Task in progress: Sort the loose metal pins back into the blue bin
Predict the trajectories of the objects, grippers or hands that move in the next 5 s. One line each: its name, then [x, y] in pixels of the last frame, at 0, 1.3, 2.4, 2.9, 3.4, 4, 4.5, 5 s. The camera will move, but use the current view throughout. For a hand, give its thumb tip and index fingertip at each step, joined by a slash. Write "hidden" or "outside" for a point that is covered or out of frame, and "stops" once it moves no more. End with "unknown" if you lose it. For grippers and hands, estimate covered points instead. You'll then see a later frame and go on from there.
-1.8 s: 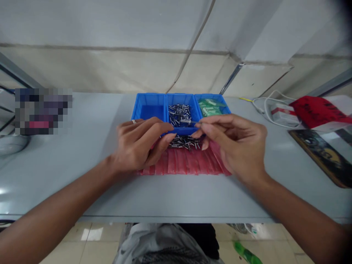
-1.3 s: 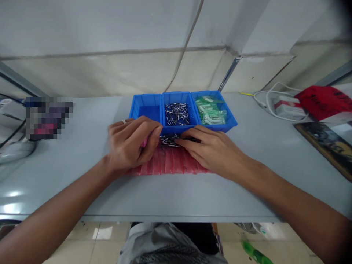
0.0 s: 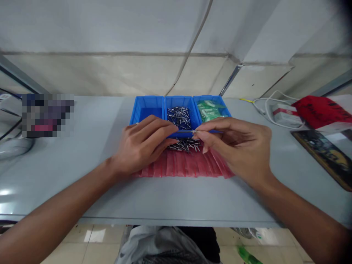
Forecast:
left hand: [173, 140]/[177, 131] [164, 130]/[166, 129] [169, 135]/[175, 122] [173, 146]/[178, 142] [176, 142]/[175, 136] [162, 132]/[166, 131] [165, 134]/[168, 132] [176, 146]/[177, 134]
right hand: [198, 133]/[198, 129] [202, 134]/[192, 127] [190, 144]/[180, 142] [190, 144]/[186, 144] [192, 138]/[192, 135] [200, 133]/[191, 128] [186, 150]/[177, 144] [190, 145]/[184, 142]

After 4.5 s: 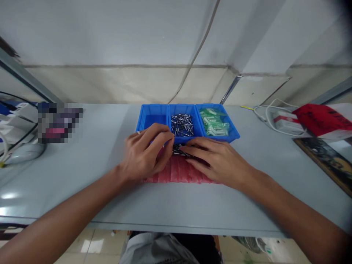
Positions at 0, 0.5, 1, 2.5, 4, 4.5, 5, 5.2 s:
left hand: [170, 141]/[173, 139] [181, 153]/[181, 141] [180, 151]/[174, 152] [169, 144]/[186, 133] [175, 146]/[174, 146] [175, 148]/[173, 149] [182, 155]/[176, 151] [181, 151]/[176, 149]
right hand: [190, 157]/[181, 150] [194, 152]/[188, 149] [198, 151]/[195, 148] [196, 148]/[187, 148] [197, 151]/[188, 144] [199, 147]/[198, 145] [198, 150]/[199, 147] [199, 151]/[199, 147]

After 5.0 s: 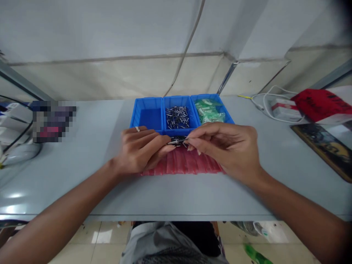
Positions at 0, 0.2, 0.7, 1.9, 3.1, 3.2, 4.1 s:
left hand: [176, 147]/[170, 143] [175, 142]/[170, 140] [165, 136]/[159, 145] [175, 144]/[174, 136] [166, 136]/[164, 142] [166, 137]/[165, 141] [167, 140]/[164, 147]
right hand: [191, 140]/[192, 137] [193, 141]/[192, 137] [190, 143]/[178, 138] [196, 136]/[184, 136] [189, 147]/[177, 145] [187, 149]/[177, 146] [184, 153]/[176, 151]

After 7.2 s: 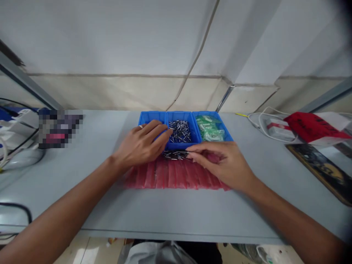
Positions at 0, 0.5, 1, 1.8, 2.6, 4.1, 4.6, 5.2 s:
left hand: [166, 136]/[172, 130] [169, 146]/[174, 138] [170, 146]/[174, 137] [176, 156]/[175, 153] [166, 143]/[163, 146] [169, 147]/[173, 138] [169, 146]/[175, 135] [165, 142]/[173, 135]
right hand: [191, 153]/[187, 151] [193, 156]/[183, 154] [192, 156]/[181, 155] [196, 155]/[196, 152] [191, 161]/[181, 156] [184, 164]/[173, 165] [182, 168]/[177, 171] [199, 140]/[194, 123]

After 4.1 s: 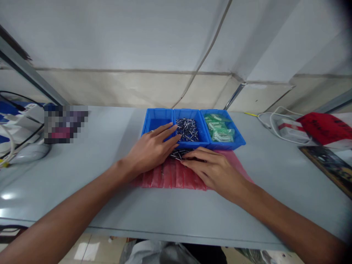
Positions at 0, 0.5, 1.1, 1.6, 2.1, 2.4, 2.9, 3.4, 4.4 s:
left hand: [176, 146]/[180, 137] [176, 145]/[182, 134] [173, 141]/[180, 134] [173, 141]/[179, 135] [172, 142]/[180, 137] [173, 142]/[179, 137] [182, 149]/[184, 137] [183, 153]/[186, 149] [175, 142]/[180, 139]
right hand: [192, 164]/[180, 165] [190, 169]/[184, 171] [209, 140]/[204, 122] [204, 147]/[198, 130] [208, 158]/[197, 154] [204, 161]/[191, 155] [204, 152]/[198, 152] [205, 153]/[205, 153] [201, 159]/[190, 157]

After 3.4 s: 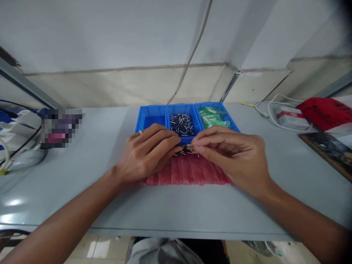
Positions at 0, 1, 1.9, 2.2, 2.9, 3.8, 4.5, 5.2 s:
small metal pin: hidden hidden [193, 150] [186, 146] hidden hidden hidden hidden
left hand: [176, 150]/[178, 146] [168, 140]/[174, 135] [175, 152]/[176, 152] [176, 152]/[176, 147] [168, 142]/[174, 138] [174, 151]/[177, 151] [172, 142]/[176, 130] [177, 152]/[178, 150]
right hand: [196, 148]/[195, 148] [196, 154]/[185, 153] [195, 151]/[191, 148] [196, 146]/[196, 143] [194, 156]/[183, 153] [201, 148]/[201, 142] [195, 155]/[184, 152] [198, 147]/[191, 149]

